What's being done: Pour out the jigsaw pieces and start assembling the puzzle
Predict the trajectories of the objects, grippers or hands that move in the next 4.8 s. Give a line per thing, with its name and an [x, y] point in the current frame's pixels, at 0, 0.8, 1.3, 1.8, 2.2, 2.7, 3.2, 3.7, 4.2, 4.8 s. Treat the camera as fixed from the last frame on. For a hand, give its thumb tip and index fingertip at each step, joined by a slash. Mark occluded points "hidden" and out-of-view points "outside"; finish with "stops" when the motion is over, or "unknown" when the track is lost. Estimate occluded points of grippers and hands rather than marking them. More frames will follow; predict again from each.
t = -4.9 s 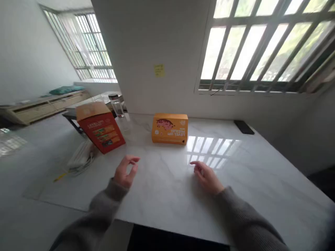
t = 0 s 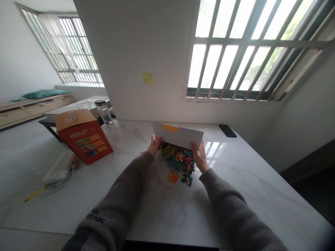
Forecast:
small orange puzzle box: [178, 138] [177, 135] [177, 136] [176, 137] [172, 136] [178, 131] [187, 130] [185, 134] [179, 131] [176, 135]
pile of colorful jigsaw pieces: [178, 160] [175, 165] [176, 169] [176, 169] [172, 171] stops
left hand: [161, 137]/[159, 139] [159, 144]/[155, 139] [157, 147]/[157, 141] [154, 143]/[154, 141] [150, 142]/[149, 139] [154, 147]/[153, 139] [159, 154]/[161, 149] stops
right hand: [193, 142]/[194, 137] [195, 135]/[189, 135] [196, 140]/[189, 142] [199, 135]/[196, 141] [196, 136]/[194, 144] [201, 125]/[195, 132] [205, 127]/[199, 132] [196, 135]/[196, 137] [187, 137]/[188, 133] [187, 145]/[186, 146]

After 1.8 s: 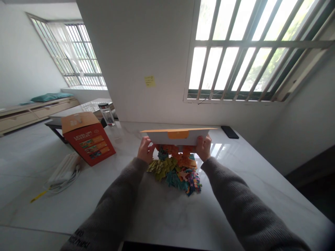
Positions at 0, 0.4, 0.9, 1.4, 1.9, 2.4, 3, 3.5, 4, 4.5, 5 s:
small orange puzzle box: [177, 139] [173, 138] [179, 133] [188, 131] [186, 136] [180, 133] [178, 137] [173, 133] [173, 145] [170, 150] [171, 153]
left hand: [156, 144]/[155, 142] [151, 144]/[150, 141] [155, 149]/[154, 140] [160, 156]/[163, 151] [160, 157]/[163, 152] [160, 156]/[163, 152] [160, 157]/[163, 153] [155, 152]/[152, 143] unknown
right hand: [200, 136]/[197, 143] [197, 138]/[195, 145] [202, 127]/[196, 133] [207, 128]/[201, 133] [197, 136]/[197, 139] [189, 139]/[189, 135] [189, 146]/[187, 148] [192, 149]/[189, 152] [192, 152]/[187, 153] [198, 145]/[193, 136] [191, 147]/[191, 138]

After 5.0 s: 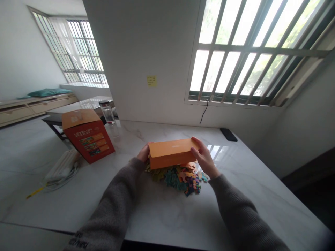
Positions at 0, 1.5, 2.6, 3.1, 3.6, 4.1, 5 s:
small orange puzzle box: [172, 153] [172, 152] [173, 154] [173, 153] [171, 149] [168, 143] [166, 142]
left hand: [154, 144]/[156, 145] [152, 148]/[152, 138] [153, 147]/[155, 140] [154, 146]/[156, 139] [149, 143]/[152, 140] [160, 150]/[165, 146] [160, 153]/[160, 146]
right hand: [192, 147]/[192, 138] [183, 146]/[176, 136] [189, 151]/[177, 142] [185, 154]/[178, 143] [193, 151]/[191, 140] [183, 166]/[176, 160] [183, 160]/[195, 145]

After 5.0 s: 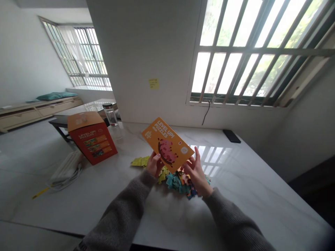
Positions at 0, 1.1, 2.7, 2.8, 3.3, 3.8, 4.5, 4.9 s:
small orange puzzle box: [167, 144] [137, 139] [117, 135] stops
pile of colorful jigsaw pieces: [175, 179] [175, 179] [175, 179] [175, 179] [166, 171] [169, 171] [177, 169] [175, 170]
left hand: [161, 155]/[162, 148] [134, 158]/[134, 156] unknown
right hand: [185, 162]/[196, 147] [140, 143]/[148, 133] [126, 145]/[124, 132] [129, 147]/[126, 135] [164, 160]/[160, 158] [184, 169]/[180, 160] [183, 173]/[182, 161] [183, 171]/[179, 161]

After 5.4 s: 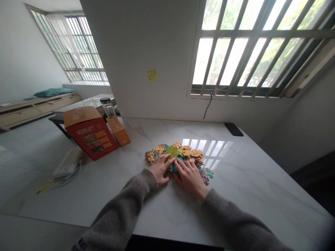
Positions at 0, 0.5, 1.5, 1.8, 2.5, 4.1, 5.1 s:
pale green jigsaw piece: hidden [187, 157] [187, 156] [185, 158] [183, 163] [180, 161] [118, 161]
left hand: [169, 176]/[176, 158] [163, 156]/[166, 149] [180, 163]/[182, 156] [183, 162]/[182, 156] [180, 160]/[179, 160] unknown
right hand: [177, 173]/[173, 162] [192, 155]/[190, 151] [193, 160]/[195, 161] [190, 161]/[191, 163] [191, 162]/[188, 155] [189, 165]/[187, 157] [188, 167]/[183, 161]

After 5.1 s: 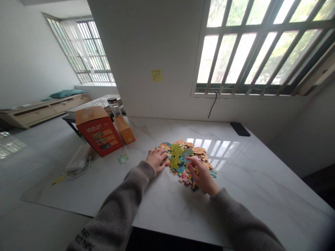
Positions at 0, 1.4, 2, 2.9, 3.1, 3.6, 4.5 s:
green and cream jigsaw piece: hidden [164, 159] [144, 160] [119, 161] stops
teal and orange jigsaw piece: hidden [184, 176] [177, 167] [187, 167] [223, 163] [223, 162] [234, 167]
left hand: [165, 164]/[169, 157] [162, 155]/[159, 158] [119, 157]/[116, 155] [179, 166]/[179, 167] [178, 168]/[179, 168] [180, 173]/[182, 173] [182, 166]/[178, 168]
right hand: [190, 166]/[186, 160] [184, 166]/[189, 173] [183, 167]/[182, 164] [195, 163]/[191, 158] [225, 158]/[221, 156] [220, 161]/[218, 157] [192, 162]/[188, 168]

